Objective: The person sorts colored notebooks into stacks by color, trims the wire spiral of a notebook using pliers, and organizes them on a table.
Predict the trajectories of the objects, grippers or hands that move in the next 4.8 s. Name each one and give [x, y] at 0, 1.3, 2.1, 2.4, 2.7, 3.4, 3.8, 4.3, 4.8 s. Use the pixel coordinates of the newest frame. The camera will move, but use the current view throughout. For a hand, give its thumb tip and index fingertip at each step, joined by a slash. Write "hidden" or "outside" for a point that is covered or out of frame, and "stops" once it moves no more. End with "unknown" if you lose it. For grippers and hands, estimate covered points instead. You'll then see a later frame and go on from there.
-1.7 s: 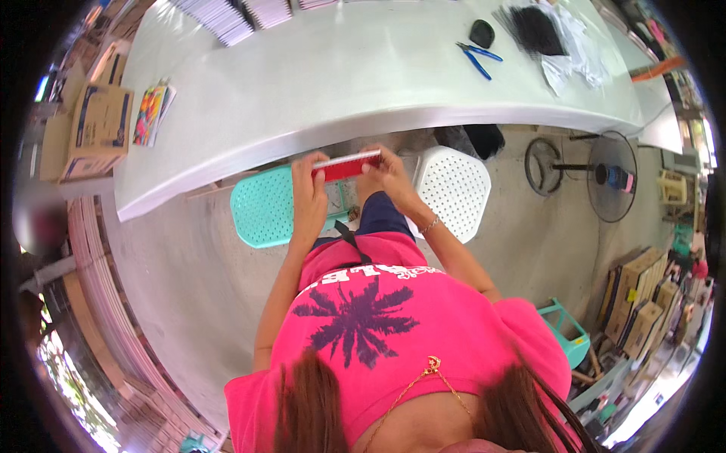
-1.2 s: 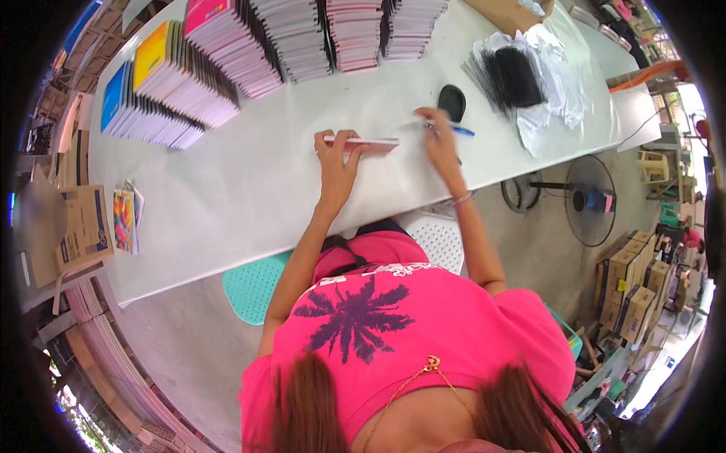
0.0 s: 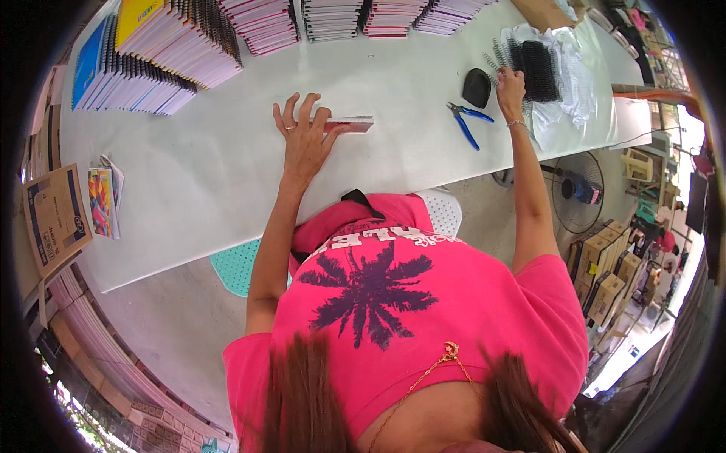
small red notebook: [336, 125] [315, 126] [315, 129] [315, 128] [315, 127] [316, 126] [317, 129] [316, 123] [316, 122]
black wire spiral coil: [495, 68] [519, 130] [431, 119] [395, 125] [393, 124] [392, 124] [395, 127] [392, 119] [386, 110]
left hand: [344, 127]/[328, 115] [322, 133]/[332, 121] [355, 135]/[338, 129] [354, 133]/[338, 123] [352, 129]/[336, 121] [355, 128]/[338, 121] [350, 132]/[338, 124] [336, 122]/[331, 112] [329, 121]/[305, 109]
right hand: [501, 73]/[502, 67] [526, 142]/[528, 133] [433, 90]/[427, 78] [373, 122]/[368, 113] [369, 125]/[363, 118] [370, 122]/[363, 116] [369, 126]/[365, 124] [362, 120]/[361, 116] [353, 115]/[353, 107]

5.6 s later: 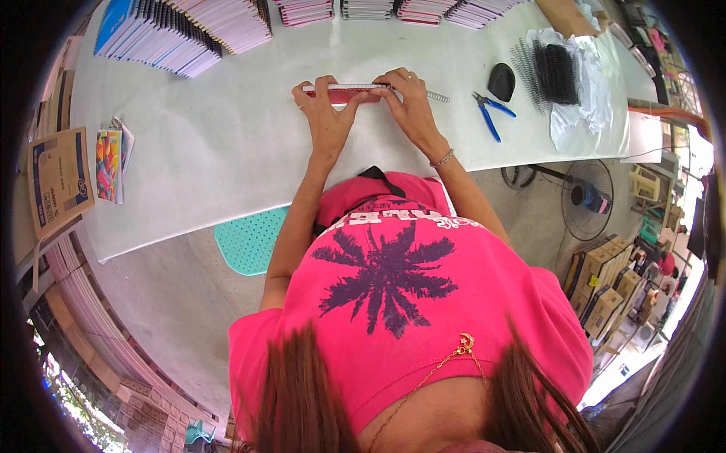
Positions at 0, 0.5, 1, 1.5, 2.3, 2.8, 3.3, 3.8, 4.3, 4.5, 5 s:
small red notebook: [345, 94] [344, 94] [345, 94] [344, 95] [343, 95] [343, 94] [343, 94] [343, 94] [362, 156] [364, 168] [369, 175]
black wire spiral coil: [413, 91] [414, 90] [416, 91] [412, 91] [410, 91] [404, 83] [412, 87] [407, 88] [431, 135] [427, 148] [427, 157]
black heel-shaped rubber pad: [501, 82] [501, 82] [501, 82] [501, 82] [501, 82] [501, 82] [501, 82] [501, 82] [500, 80] [498, 78] [401, 144]
left hand: [366, 97]/[333, 82] [365, 96]/[335, 83] [364, 96]/[335, 83] [362, 95]/[333, 82] [360, 95]/[332, 84] [361, 95]/[334, 84] [362, 95]/[334, 83] [359, 95]/[337, 82] [363, 146]/[349, 132] [363, 156]/[350, 146] [369, 165]/[358, 161]
right hand: [379, 93]/[379, 86] [379, 93]/[379, 84] [381, 90]/[380, 83] [379, 90]/[377, 85] [375, 87]/[371, 83] [374, 92]/[369, 84] [375, 91]/[371, 82] [375, 90]/[369, 83] [493, 80]/[500, 57] [489, 90]/[497, 59] [412, 139]/[385, 143]

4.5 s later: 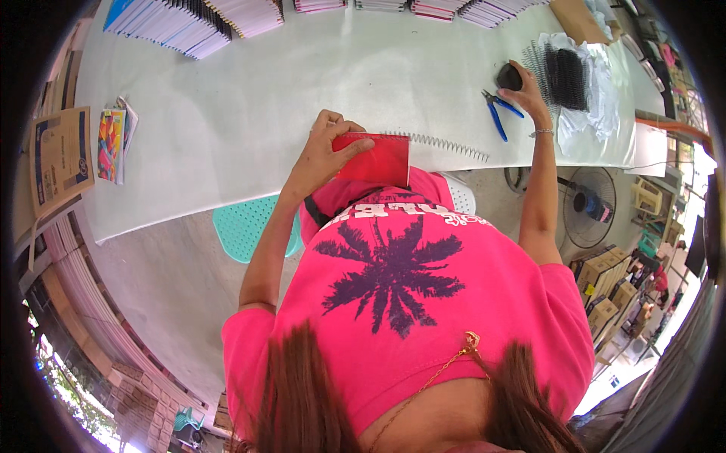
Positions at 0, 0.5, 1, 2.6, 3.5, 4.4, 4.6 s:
black wire spiral coil: [434, 142] [434, 151] [434, 149] [413, 134] [408, 136] stops
black heel-shaped rubber pad: [508, 78] [409, 135] [417, 131] [415, 93] stops
left hand: [369, 145]/[357, 135] [375, 154]/[364, 150] [380, 154]/[370, 150] [380, 154]/[371, 148] [372, 153]/[363, 152] stops
right hand: [499, 89]/[508, 60] [421, 130]/[392, 134] [427, 131]/[401, 126] [390, 142]/[390, 138] [385, 139]/[383, 135] [381, 146]/[381, 136] [379, 137]/[380, 135]

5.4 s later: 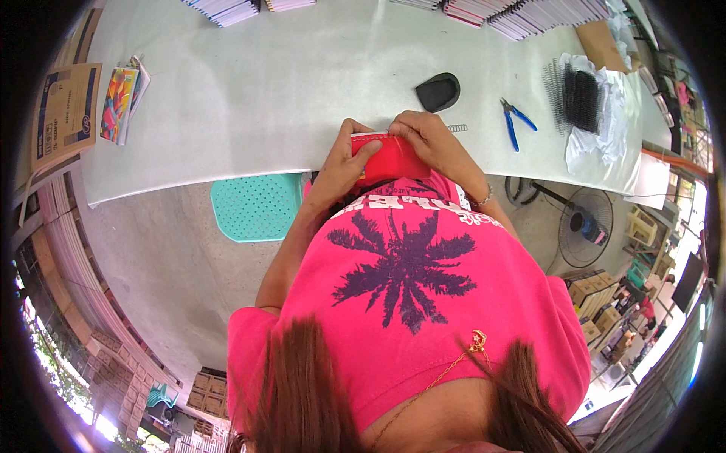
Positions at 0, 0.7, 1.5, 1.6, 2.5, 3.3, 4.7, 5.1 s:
small red notebook: [390, 156] [393, 155] [403, 158] [406, 158] [430, 163] [432, 171] [397, 157] [395, 158]
black wire spiral coil: [422, 130] [427, 132] [431, 132] [435, 131] [448, 131] [443, 139] [426, 129] [422, 130]
left hand: [377, 140]/[369, 137] [381, 137]/[373, 134] [390, 140]/[379, 134] [394, 142]/[384, 136] [413, 155]/[402, 151] [414, 164]/[403, 160] [378, 145]/[366, 143] [372, 150]/[358, 149]
right hand: [393, 133]/[397, 131] [398, 128]/[401, 131] [404, 137]/[403, 127] [406, 138]/[404, 127] [428, 142]/[423, 135] [417, 151]/[414, 145] [389, 131]/[387, 130] [387, 133]/[386, 133]

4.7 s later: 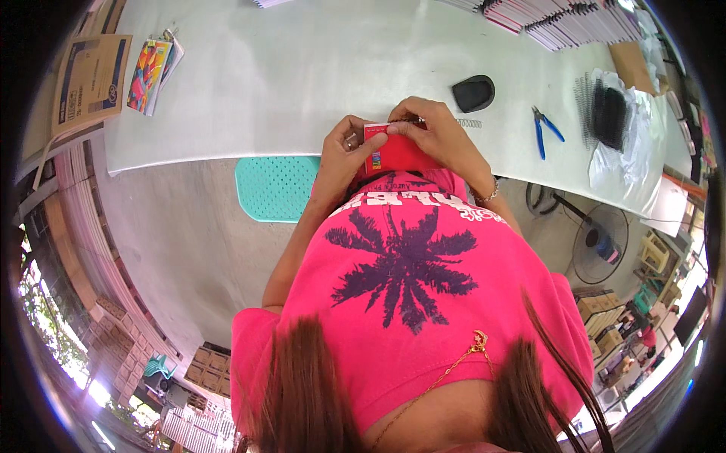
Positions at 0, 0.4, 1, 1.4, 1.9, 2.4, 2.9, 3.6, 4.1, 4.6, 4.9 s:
small red notebook: [403, 148] [401, 149] [401, 147] [398, 146] [406, 138] [398, 142] [387, 142] [384, 141] [384, 139] [385, 140] [384, 133]
black wire spiral coil: [432, 122] [428, 123] [420, 118] [417, 118] [416, 113] [412, 110] [396, 113] [389, 113] stops
left hand: [383, 134]/[374, 133] [378, 140]/[365, 137] [379, 138]/[366, 139] [377, 140]/[359, 139] [371, 141]/[358, 137] [375, 134]/[359, 133] [358, 135]/[349, 137] [355, 136]/[346, 137] [353, 134]/[349, 134] [354, 135]/[351, 134] [355, 134]/[352, 122]
right hand: [395, 121]/[395, 121] [393, 123]/[393, 124] [385, 123]/[387, 124] [381, 127]/[384, 125] [345, 197]/[320, 183] [385, 124]/[381, 116] [367, 123]/[368, 118] [360, 118]/[363, 114] [355, 122]/[359, 113] [358, 118]/[364, 120] [421, 69]/[427, 59]

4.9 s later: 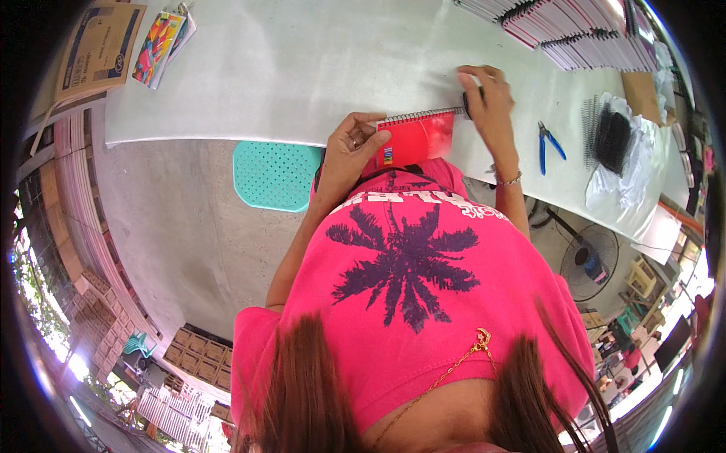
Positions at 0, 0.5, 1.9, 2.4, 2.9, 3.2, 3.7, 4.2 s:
small red notebook: [414, 138] [418, 131] [406, 95] [402, 96] [383, 95] [392, 110] stops
black wire spiral coil: [421, 114] [421, 111] [408, 78] [404, 79] [382, 73] [391, 85] [406, 86] [405, 89]
blue-handled pliers: [548, 142] [548, 142] [395, 112] [404, 127] [488, 105] [458, 101] [441, 102] [437, 101]
left hand: [386, 135]/[382, 122] [395, 121]/[394, 107] [377, 96]/[379, 85] [375, 100]/[375, 89] [391, 79]/[378, 58] [406, 93]/[395, 80] [414, 88]/[407, 84] [416, 91]/[407, 87]
right hand: [457, 81]/[462, 71] [503, 105]/[531, 93] [389, 123]/[402, 106] [404, 107]/[391, 128] [507, 95]/[473, 90] [449, 106]/[454, 99] [435, 111]/[452, 97] [434, 109]/[448, 99]

